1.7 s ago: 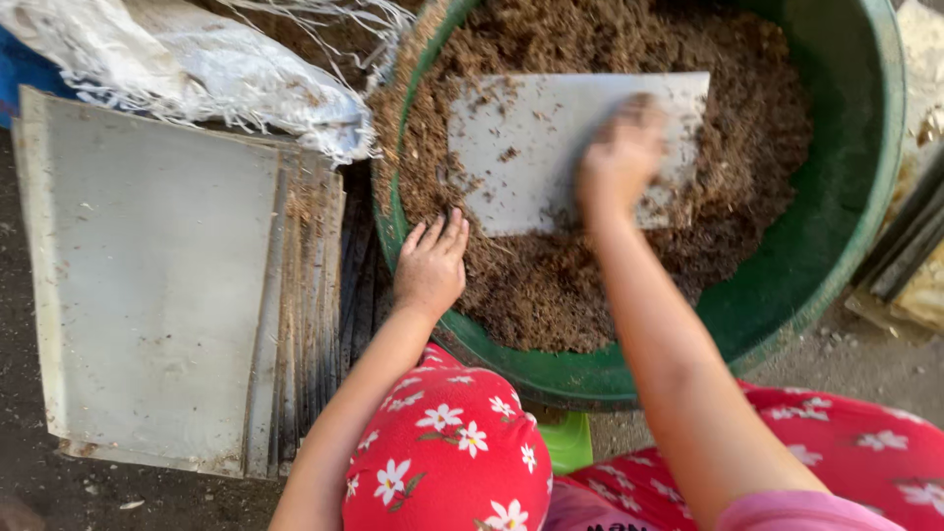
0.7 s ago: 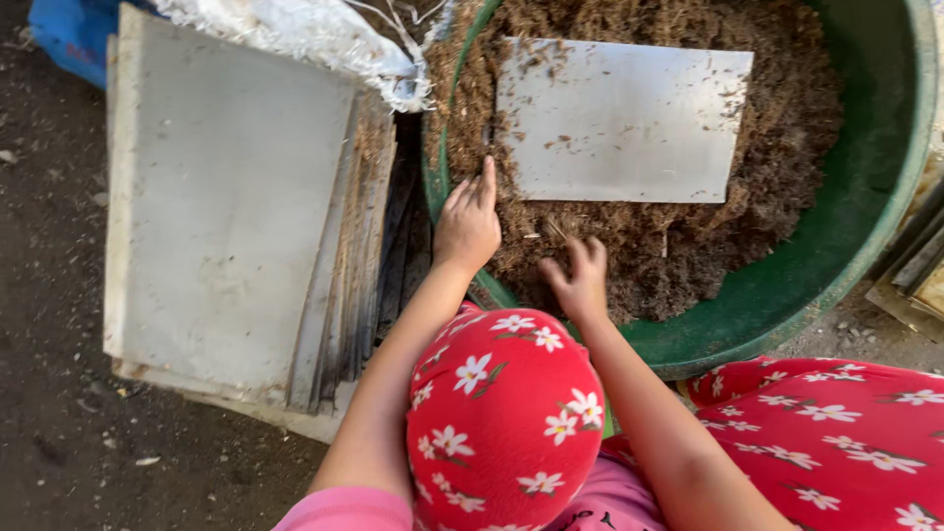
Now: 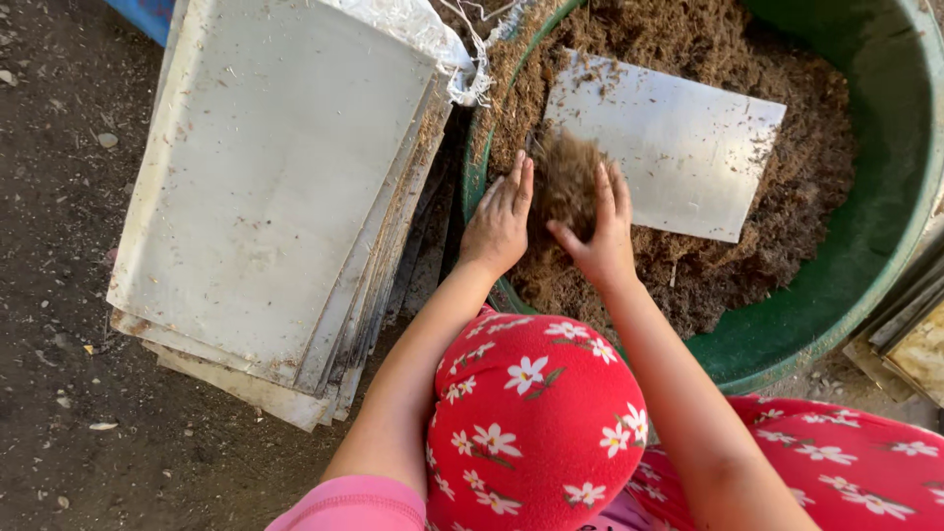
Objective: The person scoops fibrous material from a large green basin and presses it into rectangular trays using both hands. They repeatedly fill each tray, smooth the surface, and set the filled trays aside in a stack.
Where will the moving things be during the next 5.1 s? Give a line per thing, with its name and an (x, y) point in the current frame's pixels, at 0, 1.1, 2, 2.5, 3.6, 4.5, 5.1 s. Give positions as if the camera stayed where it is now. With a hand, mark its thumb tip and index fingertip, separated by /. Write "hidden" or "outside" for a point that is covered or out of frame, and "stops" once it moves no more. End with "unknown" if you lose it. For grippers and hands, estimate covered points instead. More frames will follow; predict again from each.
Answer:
gray rectangular metal sheet: (661, 148) (672, 150) (671, 141) outside (645, 146) (648, 145) (652, 150)
handful of brown fibrous material: (566, 180) (560, 152) hidden hidden (561, 261) (635, 158) (761, 130)
left hand: (517, 204)/(525, 160) (505, 228)/(512, 175) (562, 78)/(539, 47) outside (511, 186)/(505, 161) (515, 212)/(508, 206) (534, 202)/(523, 193)
right hand: (557, 232)/(591, 182) (531, 179)/(533, 138) (526, 281)/(568, 271) (494, 288)/(544, 263) (548, 269)/(549, 241) (634, 154)/(657, 131) (752, 108)/(792, 72)

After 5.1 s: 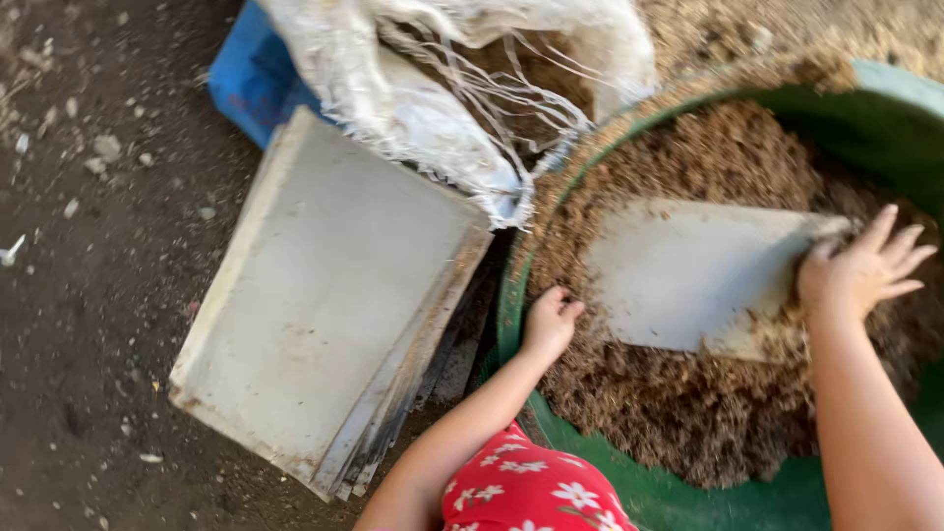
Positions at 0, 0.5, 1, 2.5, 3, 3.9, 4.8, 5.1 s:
gray rectangular metal sheet: (708, 277) (719, 276) (695, 274) (711, 268) (669, 270) (690, 264) (704, 272) (712, 269)
handful of brown fibrous material: (841, 258) (605, 251) (756, 417) (643, 257) (859, 288) hidden (692, 403) (663, 375)
left hand: (581, 302)/(571, 290) (601, 304)/(593, 299) (573, 309)/(561, 296) (562, 303)/(563, 291) (551, 315)/(534, 286) (547, 304)/(550, 275) (570, 306)/(563, 280) (582, 306)/(580, 290)
right hand: (829, 234)/(878, 204) (585, 263)/(590, 224) (740, 420)/(768, 404) (568, 290)/(584, 251) (809, 227)/(839, 208) (565, 295)/(577, 260) (663, 397)/(717, 393) (633, 393)/(655, 367)

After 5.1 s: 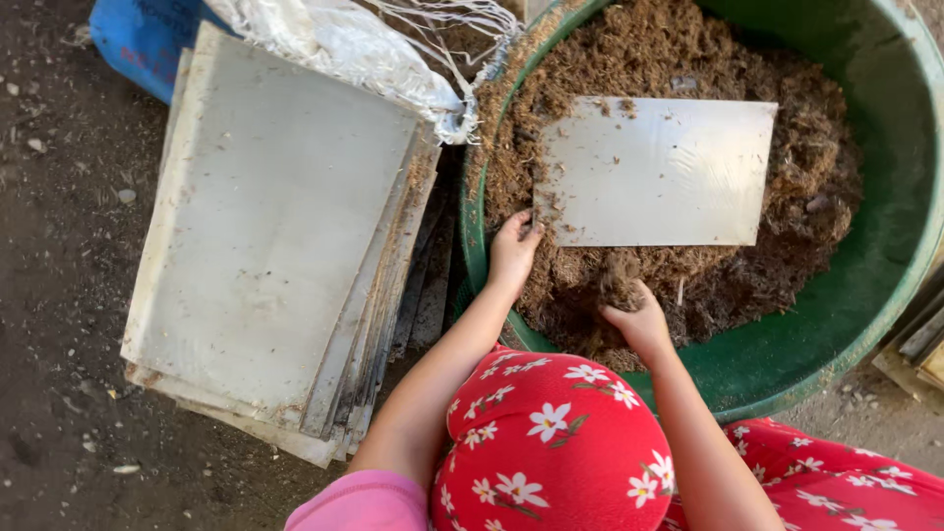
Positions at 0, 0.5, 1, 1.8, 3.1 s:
gray rectangular metal sheet: (653, 173) (667, 171) (665, 175) (638, 179) (623, 178)
handful of brown fibrous material: (622, 283) (574, 185) (587, 83) (667, 140) (727, 225)
left hand: (539, 231)/(535, 217) (538, 246)/(538, 229) (530, 253)/(525, 231) (512, 248)/(500, 230) (494, 243)/(467, 231)
right hand: (598, 305)/(615, 279) (538, 228)/(539, 175) (557, 111)/(578, 73) (660, 113)/(707, 65) (703, 220)/(746, 201)

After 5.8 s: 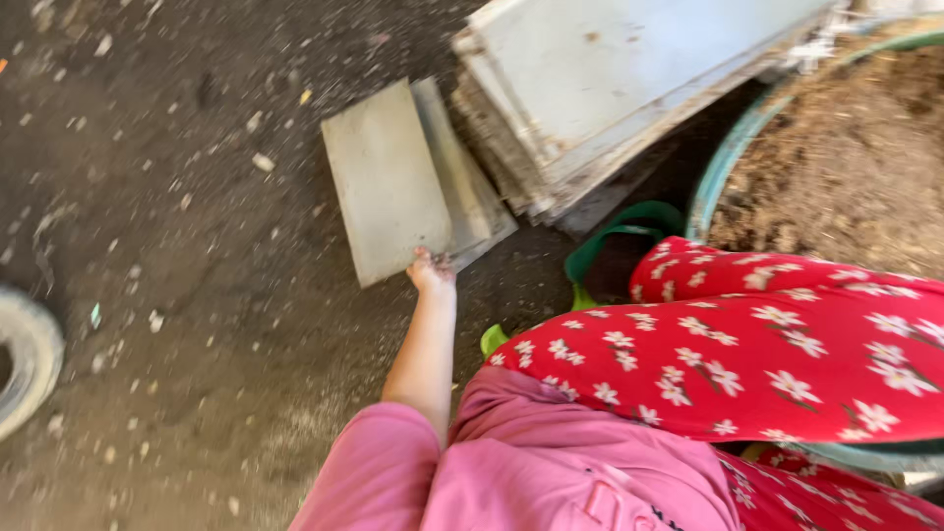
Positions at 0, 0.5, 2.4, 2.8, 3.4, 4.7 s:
gray rectangular metal sheet: (386, 181) (448, 184) (448, 184) (448, 184) hidden hidden
brown-stained rectangular metal sheet: hidden outside hidden outside (867, 217) (875, 216)
handful of brown fibrous material: hidden hidden hidden hidden outside (814, 195)
left hand: (418, 234)/(409, 236) (479, 241)/(484, 235) (732, 182)/(764, 157) (762, 191)/(801, 138) (718, 184)/(767, 144) (728, 170)/(730, 166)

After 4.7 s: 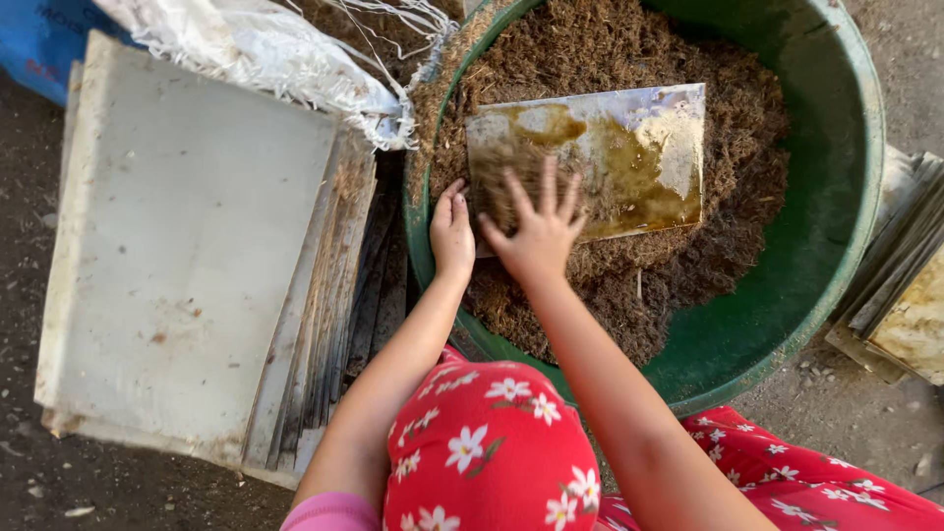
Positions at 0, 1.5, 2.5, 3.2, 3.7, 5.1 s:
brown-stained rectangular metal sheet: (587, 167) (587, 170) (606, 169) (585, 174) (595, 169) (604, 177)
handful of brown fibrous material: (531, 180) (684, 183) (519, 134) (695, 208) (596, 171) (579, 347)
left hand: (460, 195)/(463, 182) (486, 218)/(458, 192) (478, 217)/(455, 192) (467, 216)/(450, 190) (471, 217)/(455, 191) (479, 213)/(461, 186)
right hand: (483, 223)/(510, 172) (657, 195)/(686, 163) (520, 183)/(508, 164) (669, 212)/(693, 185) (586, 184)/(583, 142) (567, 340)/(599, 330)

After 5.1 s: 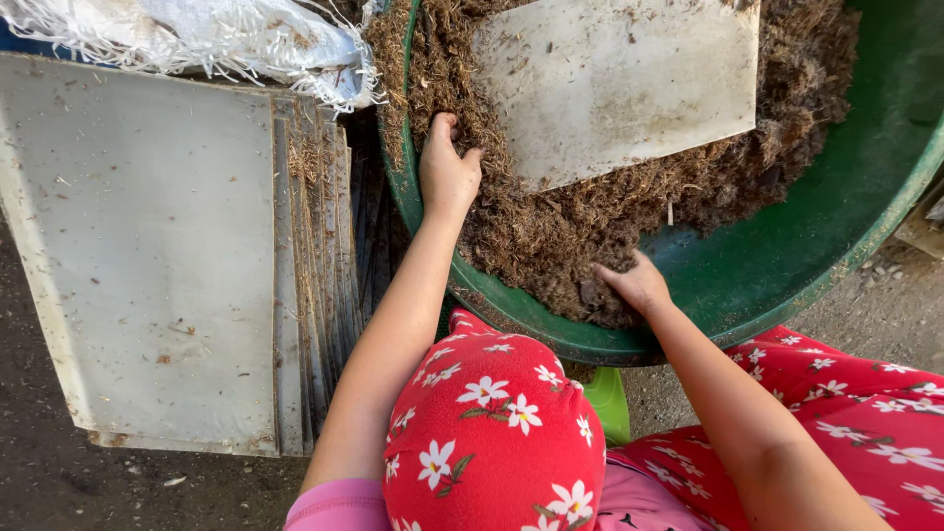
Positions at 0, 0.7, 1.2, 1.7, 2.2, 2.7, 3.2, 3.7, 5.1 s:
brown-stained rectangular metal sheet: (617, 81) (614, 67) (633, 64) (636, 61) (609, 80) (607, 61) (590, 39) (811, 7) (594, 77)
handful of brown fibrous material: (608, 273) (628, 205) (521, 101) (514, 87) (737, 13) (558, 161) hidden hidden (565, 114)
left hand: (478, 149)/(454, 120) (474, 148)/(462, 130) (499, 190)/(485, 169) (492, 189)/(482, 168) (493, 198)/(471, 181) (480, 187)/(458, 169) (497, 85)/(492, 65) outside (482, 181)/(466, 159)
right hand: (595, 268)/(629, 251) (623, 210)/(611, 186) (485, 157)/(470, 127) (491, 155)/(491, 110) outside (538, 172)/(553, 152) (540, 235)/(600, 191) (517, 254)/(569, 193) (517, 155)/(526, 114)

